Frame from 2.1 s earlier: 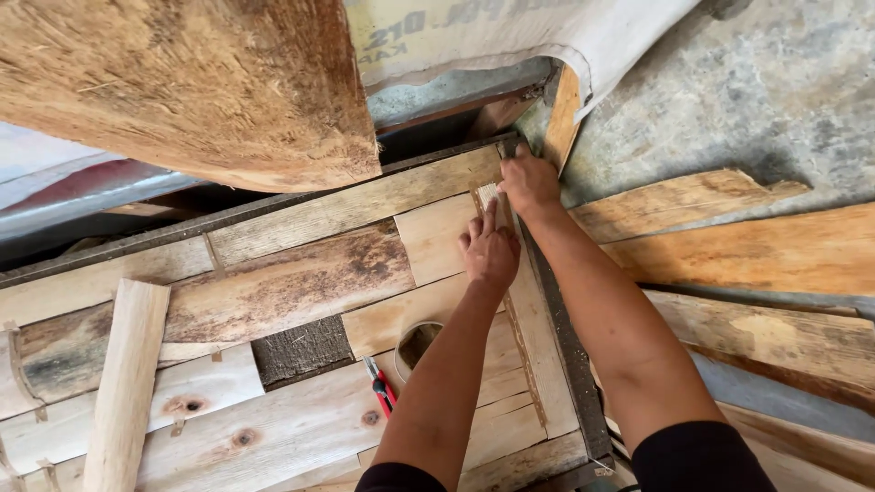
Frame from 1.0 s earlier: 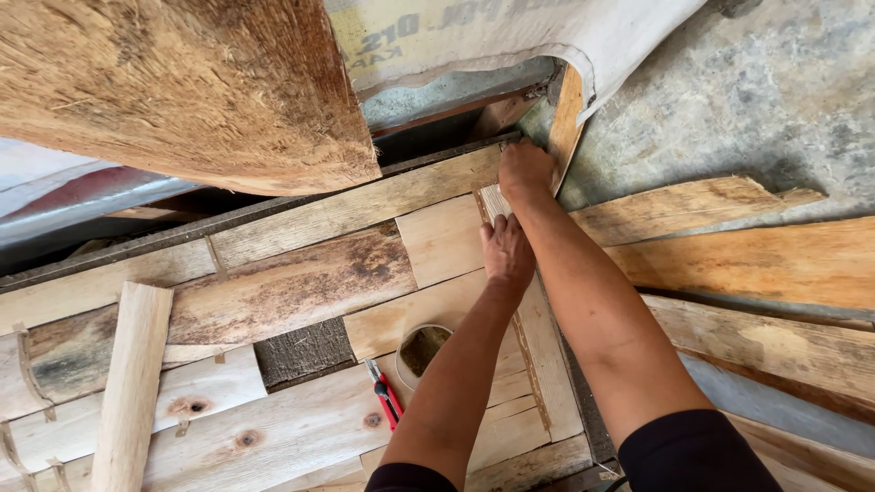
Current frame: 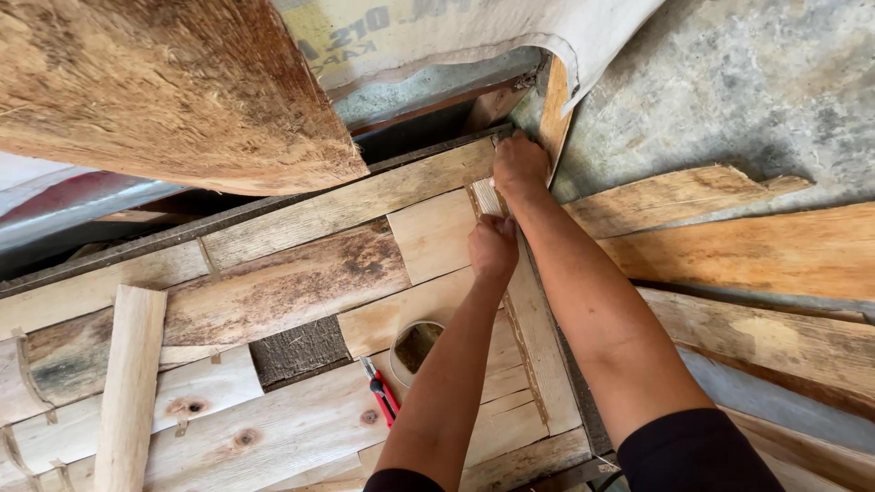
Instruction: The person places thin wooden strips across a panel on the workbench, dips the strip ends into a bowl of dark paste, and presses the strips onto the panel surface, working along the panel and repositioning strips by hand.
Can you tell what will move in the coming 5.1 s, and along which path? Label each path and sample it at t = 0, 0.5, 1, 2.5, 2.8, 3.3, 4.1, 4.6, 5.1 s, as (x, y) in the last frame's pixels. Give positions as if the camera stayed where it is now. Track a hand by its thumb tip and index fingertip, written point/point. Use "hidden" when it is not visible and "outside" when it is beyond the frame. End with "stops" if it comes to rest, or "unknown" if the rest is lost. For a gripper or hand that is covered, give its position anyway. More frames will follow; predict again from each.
short brown tape strip: hidden hidden hidden hidden hidden hidden hidden (488, 349) (467, 347)
thin brown tape strip: hidden hidden hidden hidden (488, 217) (484, 238) (486, 283) (478, 330) (405, 351)
left hand: (510, 220)/(502, 224) (523, 213)/(514, 213) (524, 218)/(516, 213) (502, 209)/(498, 236) (492, 225)/(490, 237) (485, 236)/(485, 245) (483, 299)/(493, 304) (469, 344)/(481, 350) (418, 361)/(412, 356)
right hand: (499, 178)/(509, 156) (506, 163)/(512, 156) (507, 157)/(511, 153) (508, 176)/(512, 174) (512, 176)/(512, 179) (511, 198)/(504, 176) (513, 240)/(501, 225) (489, 366)/(481, 358) (473, 353)/(472, 349)

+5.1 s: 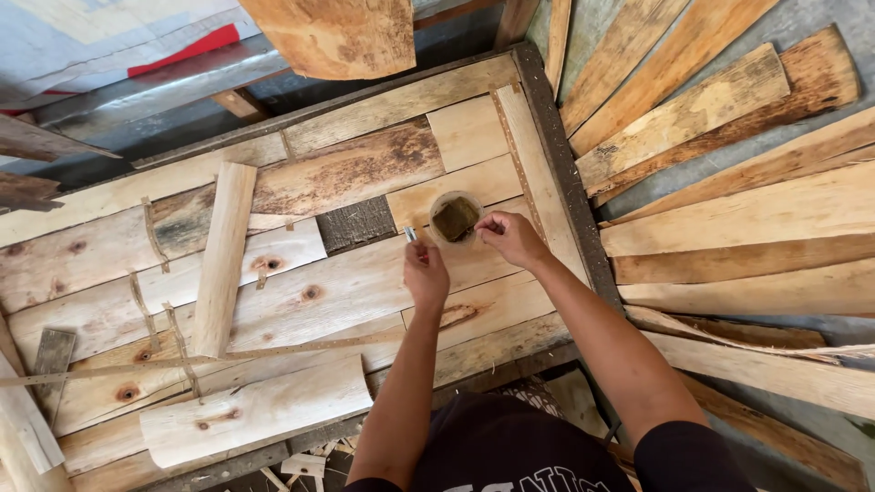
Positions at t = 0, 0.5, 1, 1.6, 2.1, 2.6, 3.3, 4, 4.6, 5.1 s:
short brown tape strip: (473, 230) (468, 233) (465, 225) (458, 219) (457, 213) (459, 216) (453, 210) (450, 217) stops
thin brown tape strip: (421, 236) (426, 220) (422, 214) hidden hidden hidden hidden hidden hidden hidden
left hand: (432, 244)/(427, 243) (457, 233)/(470, 241) (459, 227)/(458, 232) (452, 229)/(450, 230) (447, 216)/(447, 216) (455, 212)/(454, 223) (448, 204)/(444, 210) (444, 219)/(430, 205) stops
right hand: (478, 233)/(477, 233) (475, 234)/(470, 232) (477, 221)/(471, 206) (464, 218)/(466, 214) (466, 209)/(468, 204) (468, 213)/(468, 207) (459, 214)/(460, 220) (466, 216)/(466, 217) (453, 215)/(463, 216) (446, 217)/(463, 219)

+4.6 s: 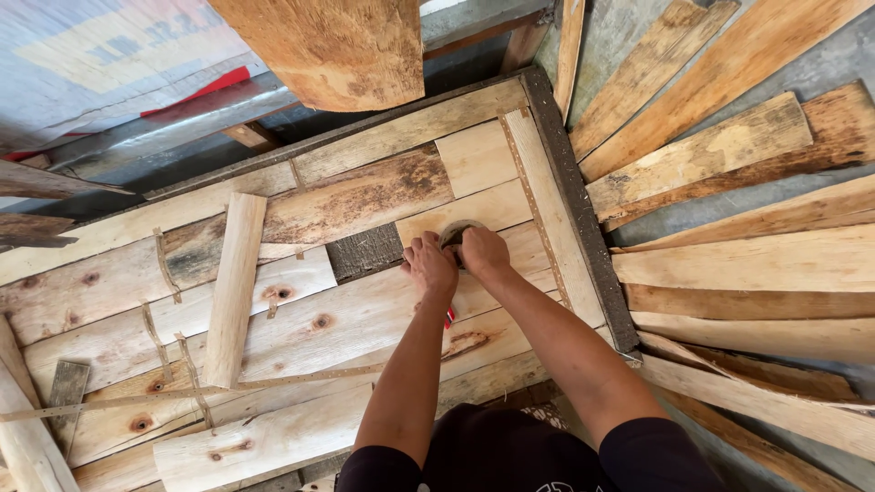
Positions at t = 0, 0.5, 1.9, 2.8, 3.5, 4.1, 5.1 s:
short brown tape strip: (453, 247) (453, 249) (450, 238) (452, 236) (561, 282) (587, 302) (564, 274)
left hand: (448, 251)/(436, 239) (447, 250)/(435, 241) (444, 250)/(432, 245) (447, 242)/(433, 242) (457, 266)/(461, 249) (525, 331)/(537, 303) (548, 346)/(551, 338)
right hand: (459, 247)/(470, 248) (452, 250)/(469, 250) (462, 236)/(469, 233) (463, 238)/(464, 238) (545, 278)/(549, 279) (573, 298)/(575, 299) (550, 285)/(551, 286)

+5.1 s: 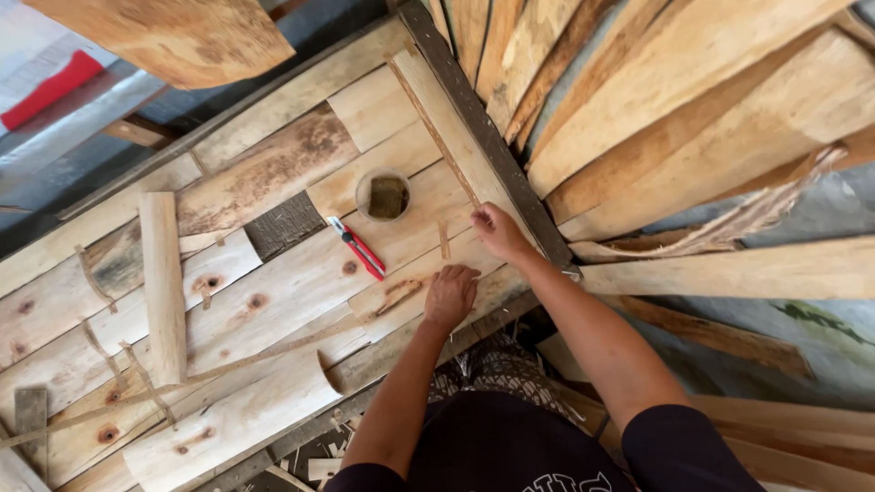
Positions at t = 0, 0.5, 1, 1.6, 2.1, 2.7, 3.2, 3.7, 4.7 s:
short brown tape strip: (480, 210) (538, 244) (534, 250) (530, 251) (525, 247) (528, 247) (521, 249) stops
left hand: (475, 284)/(477, 275) (506, 290)/(524, 257) (508, 283)/(521, 256) (509, 284)/(521, 254) (509, 281)/(508, 250) (509, 281)/(509, 250) (511, 282)/(510, 251) (513, 283)/(510, 250) (508, 281)/(511, 241)
right hand: (469, 225)/(471, 226) (543, 246)/(544, 251) (539, 251)/(542, 251) (535, 248)/(535, 253) (525, 248)/(524, 254) (523, 250)/(523, 257) (518, 247)/(519, 254) stops

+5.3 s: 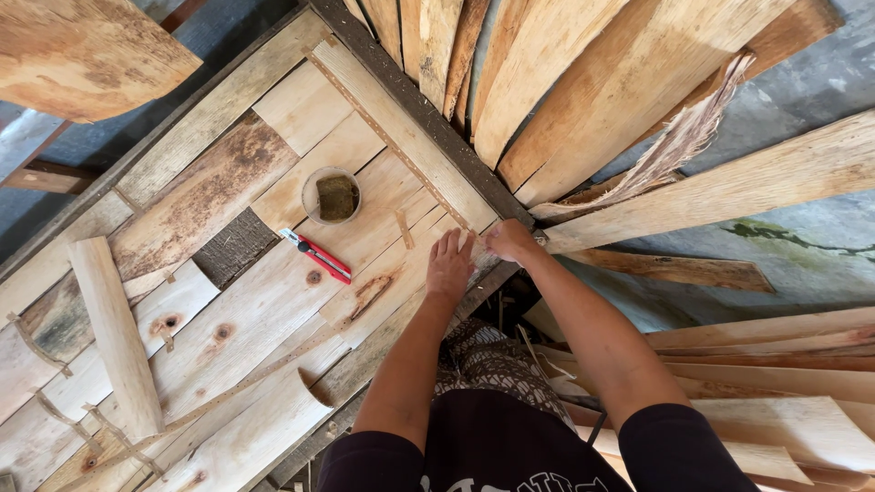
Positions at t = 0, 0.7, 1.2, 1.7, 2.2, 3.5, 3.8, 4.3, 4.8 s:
left hand: (476, 270)/(471, 230) (477, 271)/(466, 230) (478, 271)/(467, 241) (478, 269)/(465, 240) (478, 271)/(466, 243) stops
right hand: (482, 239)/(485, 245) (477, 230)/(496, 238) (469, 237)/(496, 241) (469, 235)/(494, 237) (474, 239)/(501, 237) (474, 238)/(502, 232) (472, 236)/(502, 235) (470, 233)/(503, 235) (490, 252)/(498, 241)

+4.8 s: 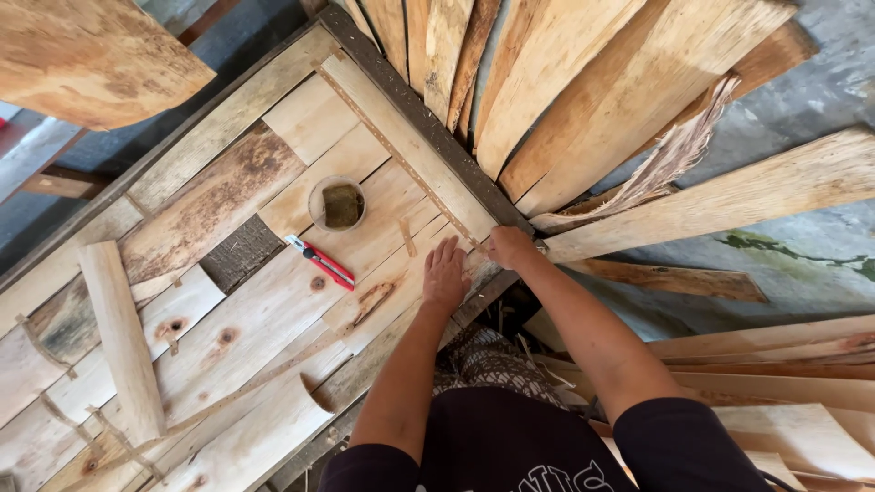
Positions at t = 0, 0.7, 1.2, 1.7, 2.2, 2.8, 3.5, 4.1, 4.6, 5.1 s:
thin brown tape strip: (407, 236) (403, 226) (404, 232) (413, 244) (417, 249) (414, 246) (347, 199) (348, 196) stops
left hand: (468, 282)/(461, 253) (419, 242)/(398, 231) (413, 247)/(398, 234) (420, 253)/(406, 241) (417, 243)/(417, 243) (407, 242)/(406, 239) (336, 216)/(334, 218) (344, 216)/(339, 215) stops
right hand: (487, 258)/(496, 248) (494, 233)/(492, 233) (448, 228)/(450, 222) (418, 227)/(418, 223) (419, 229)/(415, 222) (423, 255)/(424, 253) (365, 208)/(374, 182) (346, 204)/(369, 181) (344, 204)/(365, 189) (343, 209)/(372, 184)

